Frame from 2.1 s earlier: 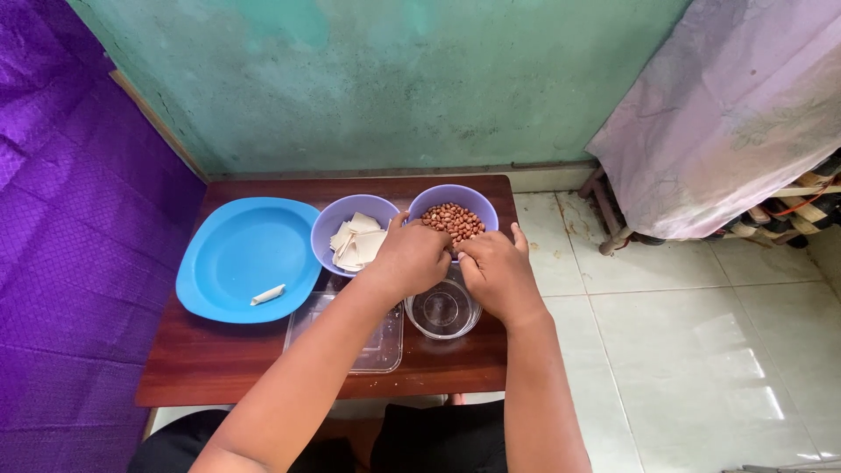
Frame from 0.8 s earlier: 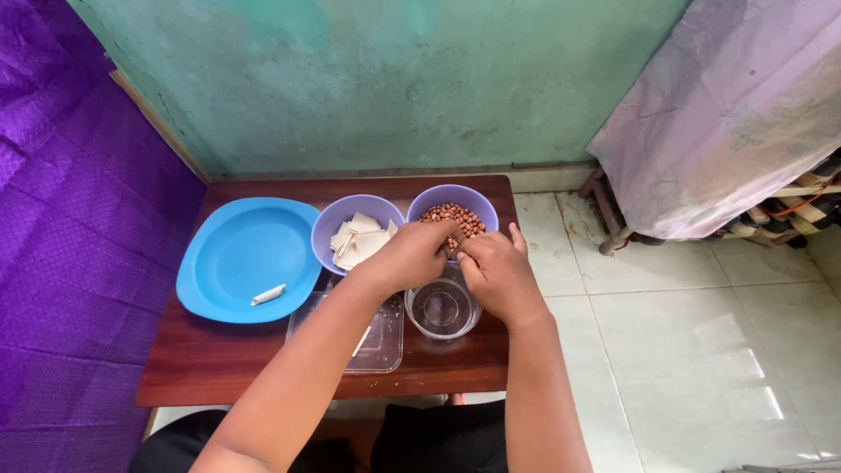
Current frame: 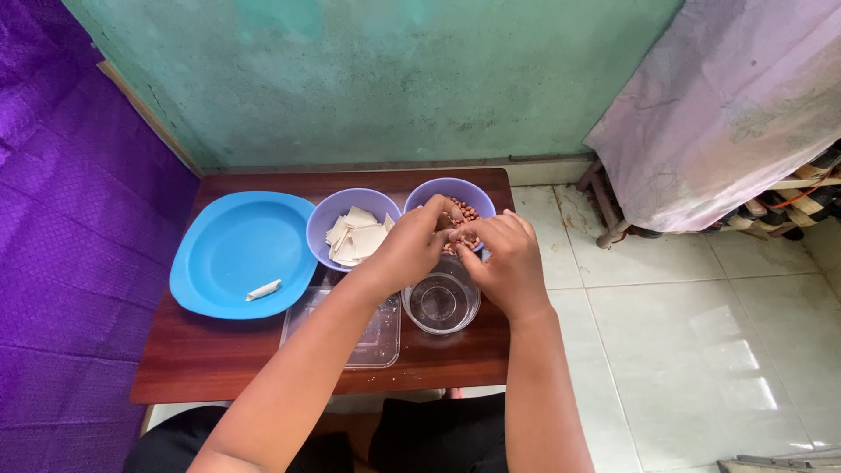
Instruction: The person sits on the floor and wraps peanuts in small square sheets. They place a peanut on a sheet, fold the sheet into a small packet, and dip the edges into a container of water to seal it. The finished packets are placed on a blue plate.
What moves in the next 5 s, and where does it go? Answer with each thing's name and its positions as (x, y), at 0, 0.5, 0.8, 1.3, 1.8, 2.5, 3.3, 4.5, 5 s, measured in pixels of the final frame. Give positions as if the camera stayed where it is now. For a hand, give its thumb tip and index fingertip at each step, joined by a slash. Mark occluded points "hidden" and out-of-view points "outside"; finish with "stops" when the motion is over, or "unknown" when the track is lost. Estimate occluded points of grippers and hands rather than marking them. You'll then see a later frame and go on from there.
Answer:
reddish-brown peanut: (452, 236) (458, 232) (458, 233) (459, 236) (459, 236) (442, 231) (434, 252) (409, 266) (386, 291)
left hand: (447, 237)/(457, 219) (455, 232)/(455, 217) (455, 234)/(457, 218) (454, 242)/(456, 230) (455, 243)/(455, 233) (443, 231)/(439, 231) (440, 253)/(434, 256) (412, 263)/(403, 269) (380, 292)/(378, 295)
right hand: (455, 249)/(459, 233) (456, 241)/(460, 232) (455, 240)/(465, 235) (457, 240)/(467, 238) (458, 240)/(462, 234) (453, 266)/(441, 230) (443, 290)/(432, 250) (425, 307)/(404, 272) (414, 302)/(405, 286)

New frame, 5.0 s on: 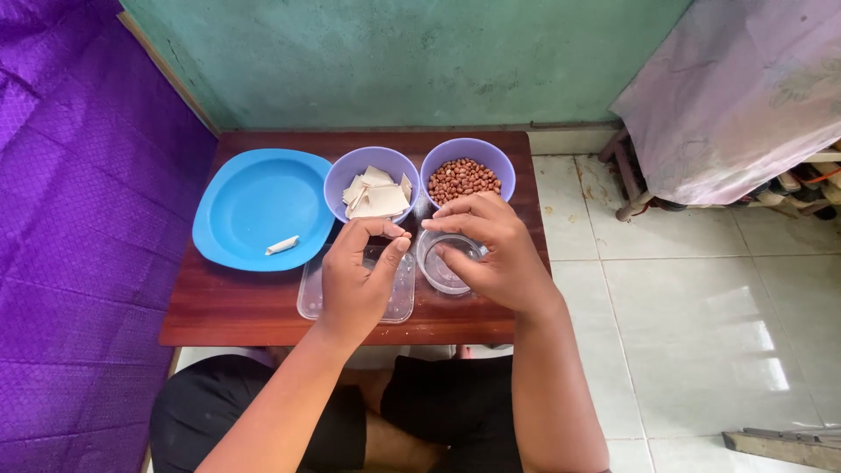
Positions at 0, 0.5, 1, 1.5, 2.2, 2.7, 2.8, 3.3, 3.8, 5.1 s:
reddish-brown peanut: (409, 235) (407, 252) (404, 262) (385, 288) hidden hidden hidden hidden hidden hidden
left hand: (403, 235)/(401, 240) (405, 257)/(406, 255) (401, 265)/(405, 261) (367, 294)/(369, 288) (366, 302)/(355, 287) (364, 300)/(359, 281) (363, 302)/(357, 284) (359, 302)/(355, 294) stops
right hand: (435, 248)/(428, 231) (411, 253)/(412, 253) (408, 261)/(412, 263) (389, 287)/(389, 281) (380, 288)/(383, 280) (380, 286)/(383, 280) (377, 287)/(382, 282) (365, 290)/(372, 288) (371, 294)/(377, 293) (365, 296)/(376, 293)

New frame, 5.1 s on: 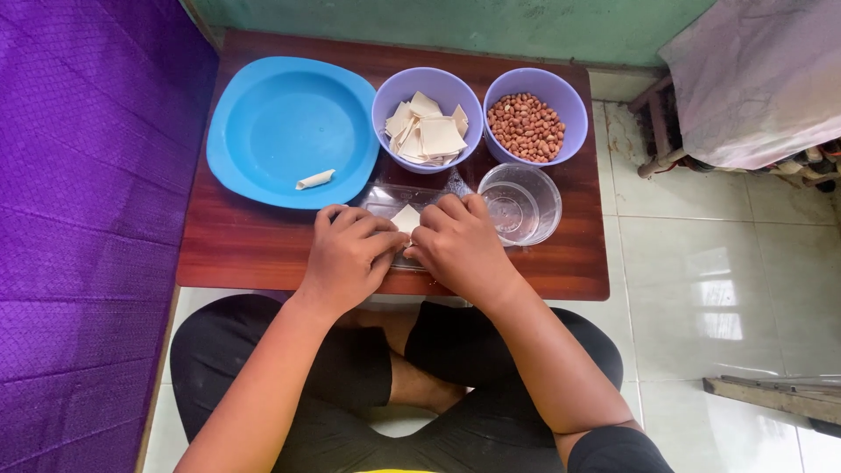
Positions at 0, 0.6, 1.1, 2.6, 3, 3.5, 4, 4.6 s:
small square white wrapper sheet: (406, 222) (405, 222) (406, 221) (410, 223) (409, 224) (408, 229) (410, 236) (420, 238)
left hand: (397, 244)/(402, 241) (399, 241)/(402, 239) (403, 243)/(402, 237) (404, 240)/(402, 235) (403, 240)/(401, 237) (402, 242)/(401, 237) (405, 245)/(406, 238) (422, 248)/(423, 241)
right hand: (408, 239)/(419, 237) (406, 232)/(420, 236) (410, 228)/(421, 230) (411, 229)/(419, 233) (410, 229)/(417, 233) (411, 233)/(420, 239) (420, 239)/(420, 240) (441, 240)/(443, 246)

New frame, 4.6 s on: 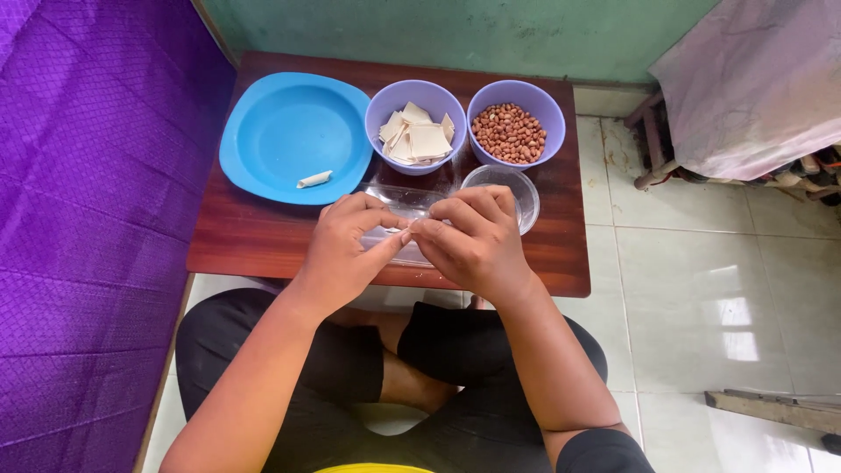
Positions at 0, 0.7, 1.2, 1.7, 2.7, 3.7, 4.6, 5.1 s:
small square white wrapper sheet: (406, 230) (423, 237) stops
left hand: (406, 236)/(406, 229) (424, 249)/(426, 232) (424, 244)/(423, 237) (419, 235)/(419, 236) (429, 249)/(420, 238) (428, 239)/(424, 231) (428, 235)/(422, 236) (430, 232)/(424, 235)
right hand: (419, 224)/(421, 230) (429, 235)/(433, 228) (430, 232)/(431, 228) (427, 231)/(430, 227) (432, 235)/(439, 233) stops

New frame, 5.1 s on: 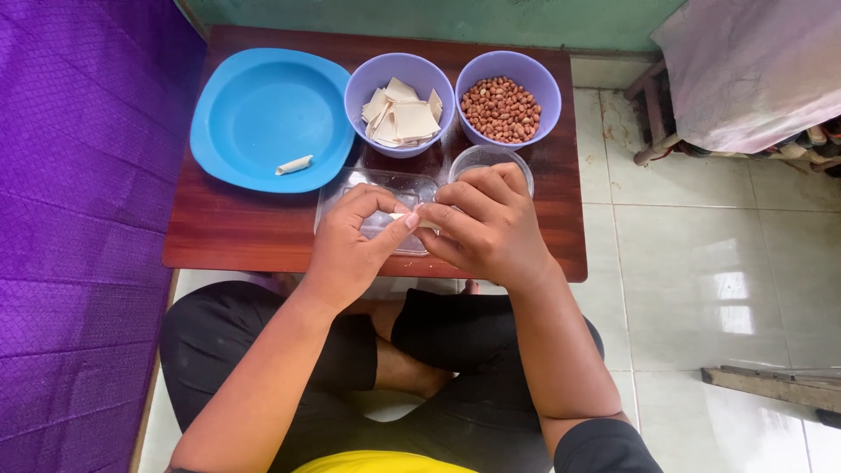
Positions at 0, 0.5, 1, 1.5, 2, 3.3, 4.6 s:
left hand: (414, 216)/(408, 219) (416, 213)/(409, 220) (416, 213)/(409, 217) (415, 217)/(414, 220) (426, 227)/(412, 193) (411, 216)/(412, 208) (423, 234)/(414, 202)
right hand: (421, 216)/(423, 213) (423, 212)/(424, 209) (424, 212)/(425, 207) (424, 215)/(427, 210) (424, 217)/(427, 210) (486, 196)/(490, 218) (495, 185)/(486, 177)

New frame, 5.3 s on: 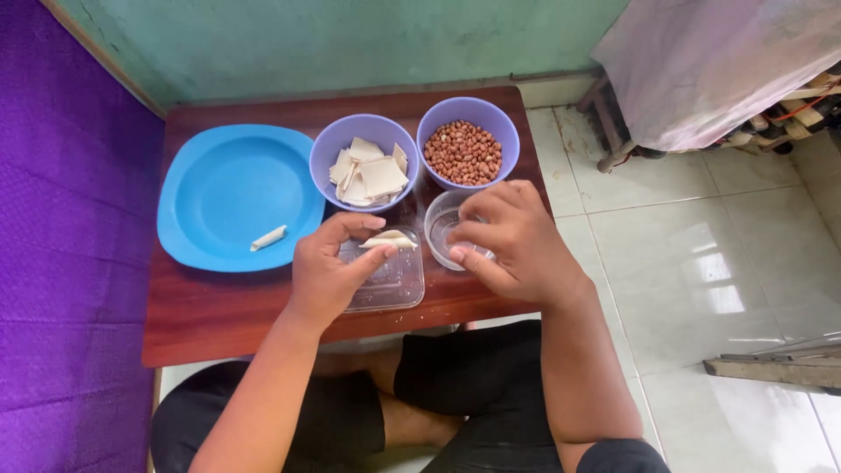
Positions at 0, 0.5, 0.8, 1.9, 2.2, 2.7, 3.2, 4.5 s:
small square white wrapper sheet: (389, 240) (373, 239) (384, 255) (412, 280) (412, 279) (416, 279) (418, 278) (433, 286)
left hand: (394, 254)/(381, 225) (379, 251)/(367, 231) (386, 268)/(376, 247) (427, 286)/(413, 260) (425, 286)/(407, 254) (427, 286)/(412, 256) (428, 289)/(410, 257) (433, 290)/(415, 266)
right hand: (448, 257)/(455, 244) (439, 272)/(441, 247) (454, 279)/(456, 236) (447, 345)/(429, 282) (445, 351)/(423, 283) (447, 348)/(427, 283) (448, 341)/(438, 284) (457, 314)/(451, 231)

